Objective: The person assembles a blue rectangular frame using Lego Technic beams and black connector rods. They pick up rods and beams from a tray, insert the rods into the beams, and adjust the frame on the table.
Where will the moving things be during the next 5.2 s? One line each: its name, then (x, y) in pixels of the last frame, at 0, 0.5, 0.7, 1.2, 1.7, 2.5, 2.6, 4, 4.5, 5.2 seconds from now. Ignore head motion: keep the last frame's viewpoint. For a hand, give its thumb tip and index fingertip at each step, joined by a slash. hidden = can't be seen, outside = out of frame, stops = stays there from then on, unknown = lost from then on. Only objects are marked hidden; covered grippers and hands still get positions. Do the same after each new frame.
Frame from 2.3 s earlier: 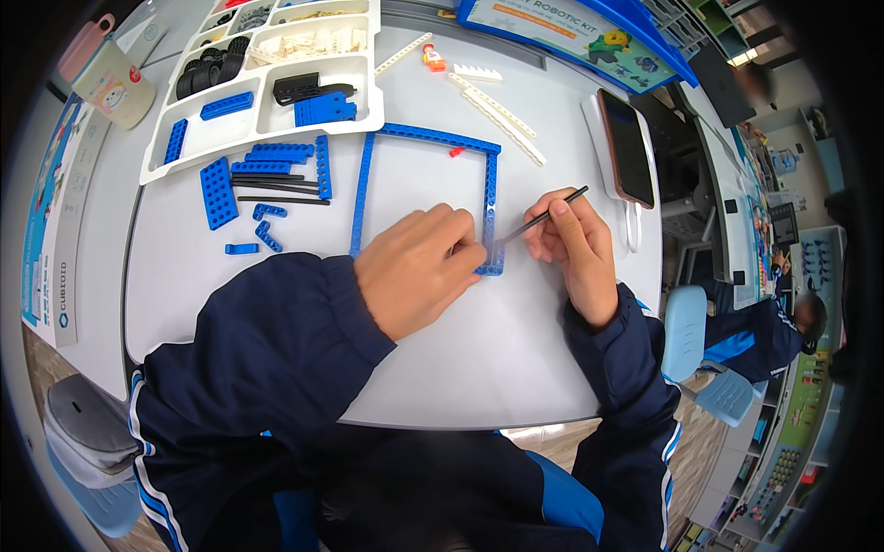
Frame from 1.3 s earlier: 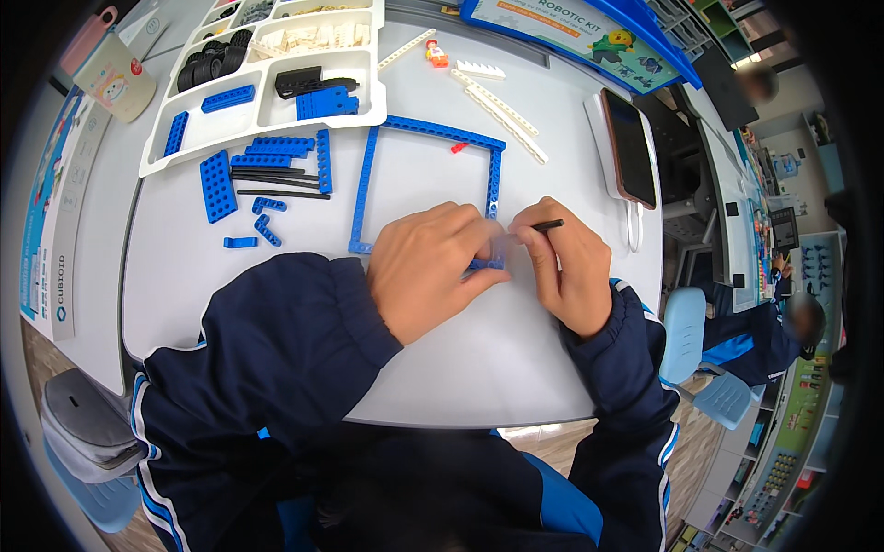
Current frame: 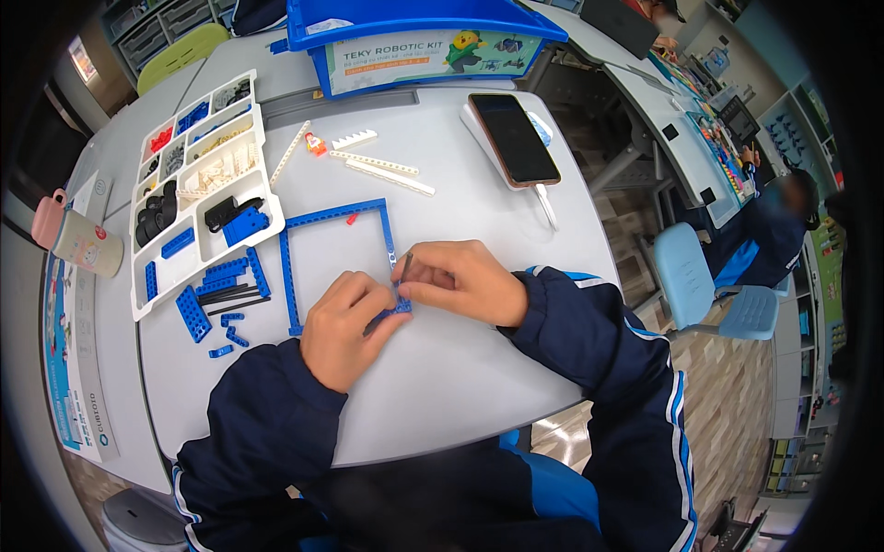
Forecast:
blue rectangular beam frame: (343, 266) (342, 264) (342, 264) (342, 267) (342, 268) (344, 270) (343, 270) (364, 288) (363, 289) (360, 298)
black axle rod: (406, 268) (409, 261) (407, 260) (391, 276) (388, 277) (424, 265) (425, 265) (446, 257) stops
left hand: (402, 319)/(387, 307) (407, 315)/(390, 305) (404, 316)/(389, 302) (398, 324)/(385, 312) (395, 325)/(386, 311) (405, 322)/(393, 313) (408, 322)/(395, 312) (398, 287)/(403, 278) (396, 288)/(400, 279) (330, 249)/(322, 224)
right hand: (406, 297)/(402, 277) (416, 270)/(411, 247) (399, 290)/(399, 273) (394, 301)/(395, 290) (391, 301)/(392, 288) (408, 284)/(414, 279) (411, 282)/(415, 278) (432, 270)/(426, 266) (427, 273)/(424, 271) (426, 275)/(426, 272)

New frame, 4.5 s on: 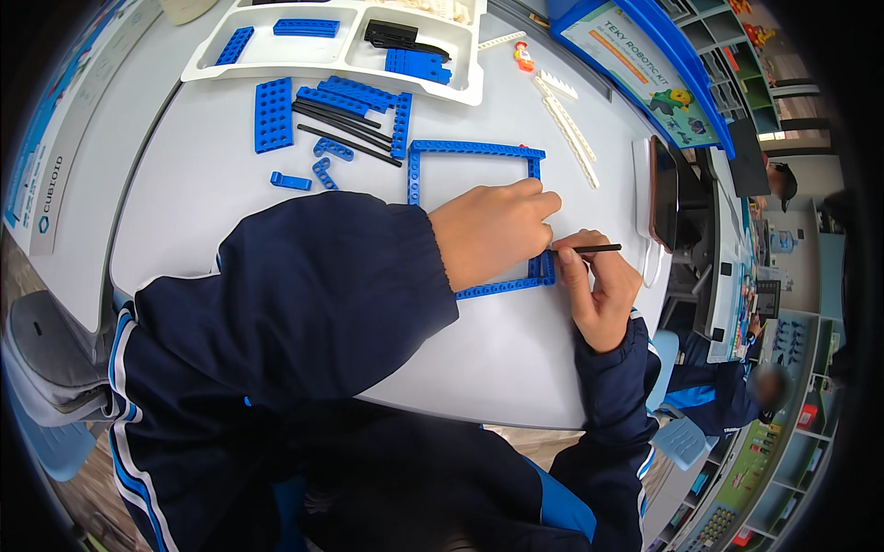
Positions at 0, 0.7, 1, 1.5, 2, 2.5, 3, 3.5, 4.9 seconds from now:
blue rectangular beam frame: (481, 218) (475, 225) (488, 223) (488, 216) (496, 201) (541, 195) stops
black axle rod: (587, 248) (589, 250) (597, 257) (600, 255) (603, 256) hidden hidden hidden (582, 262)
left hand: (517, 240)/(525, 235) (495, 160)/(509, 133) (471, 156)/(471, 137) (496, 168)/(503, 139) (505, 286)/(515, 269) (480, 227)/(506, 229) (500, 272)/(521, 252) (496, 269)/(515, 251) (494, 268)/(510, 248)
right hand: (562, 250)/(559, 247) (558, 252)/(560, 249) (564, 257)/(568, 257) (566, 256)/(567, 254) (576, 254)/(573, 254) (550, 269)/(563, 259) (530, 263)/(539, 261) (527, 259)/(538, 255) (527, 293)/(544, 282)

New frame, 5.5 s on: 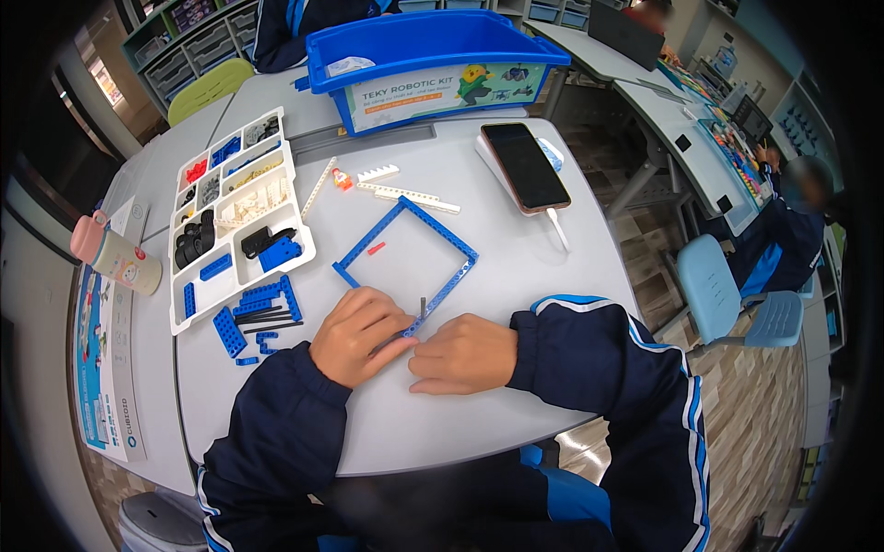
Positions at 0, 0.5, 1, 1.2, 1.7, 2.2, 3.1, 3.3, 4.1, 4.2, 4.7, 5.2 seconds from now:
blue rectangular beam frame: (405, 266) (405, 266) (410, 265) (407, 266) (407, 266) (407, 266) (407, 266) (406, 267) (418, 263) (418, 263) (418, 263) (420, 255)
black axle rod: (423, 308) (423, 308) (423, 308) (423, 308) (423, 308) (423, 308) (423, 308) (420, 311) (415, 308) (415, 309) (415, 308) (407, 296)
black axle rod: (272, 327) (272, 327) (272, 327) (272, 327) (272, 327) (302, 332) (283, 336) stops
small blue L-shaped beam: (264, 335) (264, 335) (264, 335) (264, 335) (274, 330) (289, 343) (459, 340) (503, 251) (480, 275) (480, 276) (479, 279) (475, 286)
small blue L-shaped beam: (265, 349) (265, 349) (265, 349) (265, 349) (265, 349) (303, 338) stops
right hand: (417, 390)/(432, 370) (420, 390)/(433, 370) (439, 380)/(451, 366) (440, 376)/(454, 362) (436, 376)/(453, 363) (428, 380)/(449, 364) (462, 348)/(458, 328) (500, 257)/(506, 247) (493, 281)/(488, 266) (493, 282)/(487, 268) (491, 284)/(489, 272) (489, 289)/(491, 278)

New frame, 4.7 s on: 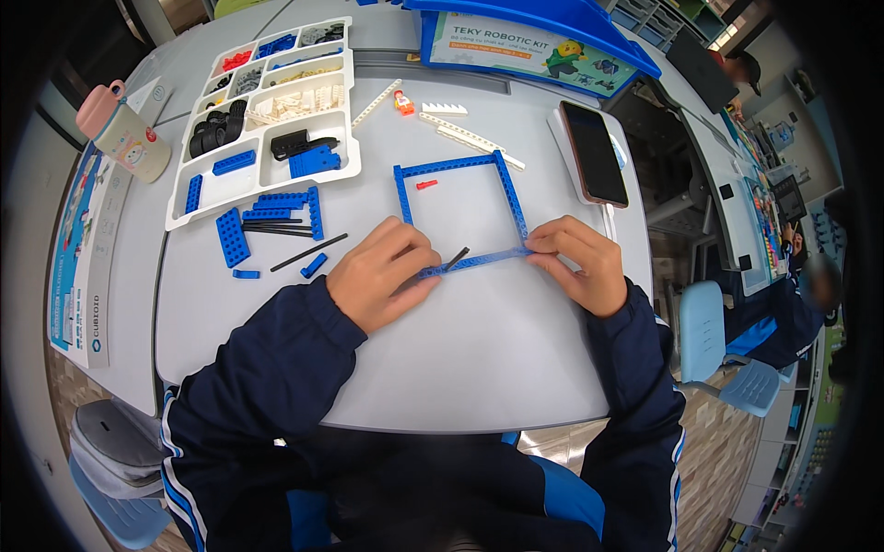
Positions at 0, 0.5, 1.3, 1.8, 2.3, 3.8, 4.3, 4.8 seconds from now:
black axle rod: (454, 259) (449, 245) (442, 238) stops
left hand: (429, 281)/(433, 267) (423, 268)/(427, 253) (419, 261)/(421, 245) stops

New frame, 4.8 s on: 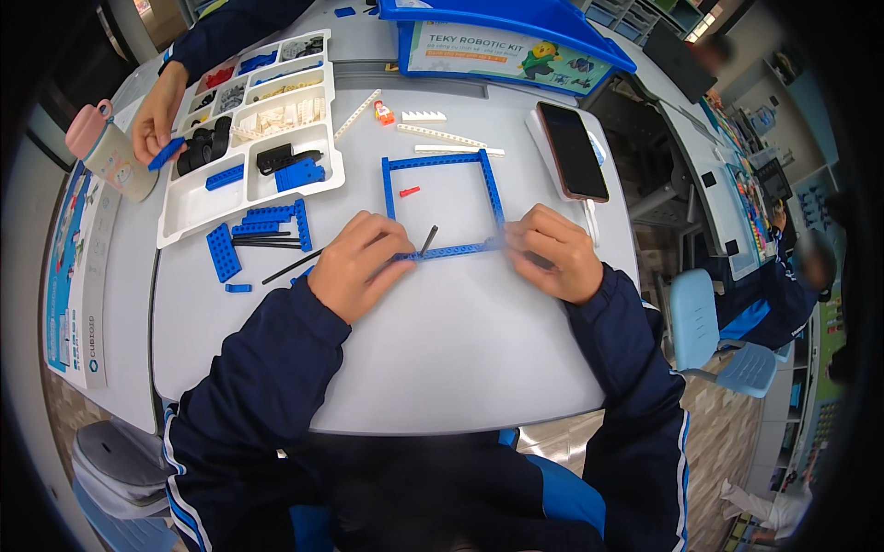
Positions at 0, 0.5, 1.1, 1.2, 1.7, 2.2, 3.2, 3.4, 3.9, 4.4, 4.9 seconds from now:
black axle rod: (428, 240) (432, 231) (425, 221) (425, 224) (428, 233) (409, 238) (392, 242) (390, 242) (387, 241) (387, 242) (389, 235)
small blue L-shaped beam: (495, 243) (495, 240) (493, 236) (494, 236) (460, 220) (466, 225) (488, 264) (488, 263) (484, 266) stops
left hand: (405, 266)/(405, 250) (411, 261)/(408, 244) (408, 252)/(406, 238) (407, 252)/(406, 239) (405, 261)/(405, 244) (393, 262)/(392, 243) (471, 271)/(479, 257) (467, 270)/(477, 255) (456, 275)/(475, 258) (447, 281)/(477, 258) (447, 280)/(477, 258)
right hand: (516, 251)/(518, 242) (515, 243)/(520, 241) (518, 240)/(512, 230) (521, 235)/(514, 225) (498, 226)/(493, 210) (486, 234)/(477, 219) (509, 272)/(506, 254) (503, 272)/(501, 253) (497, 275)/(499, 263) (494, 268)/(499, 266) (487, 264)/(509, 273)

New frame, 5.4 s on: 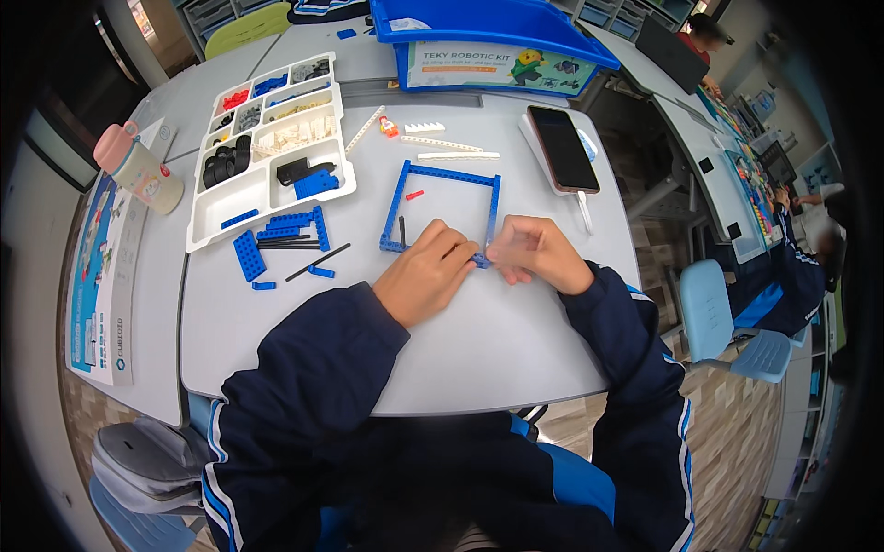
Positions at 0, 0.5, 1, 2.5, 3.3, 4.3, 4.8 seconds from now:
blue rectangular beam frame: (442, 214) (442, 212) (454, 262) (468, 271) stops
small blue L-shaped beam: (481, 259) (481, 260) (452, 322) hidden hidden hidden hidden
smartphone on white power bank: (562, 148) (562, 148) (562, 148) (562, 148) (562, 148) (557, 147) (548, 134)
left hand: (466, 267)/(480, 247) (467, 269)/(475, 254) (426, 320)/(444, 310) (415, 349)/(409, 340) (410, 350)/(424, 342) (427, 342)/(435, 340) (445, 349)/(436, 339)
right hand: (490, 254)/(502, 258) (497, 251)/(499, 250) (479, 323)/(470, 306) (442, 354)/(448, 345) (440, 350)/(443, 346) (537, 178)/(567, 147) (543, 168)/(573, 135)

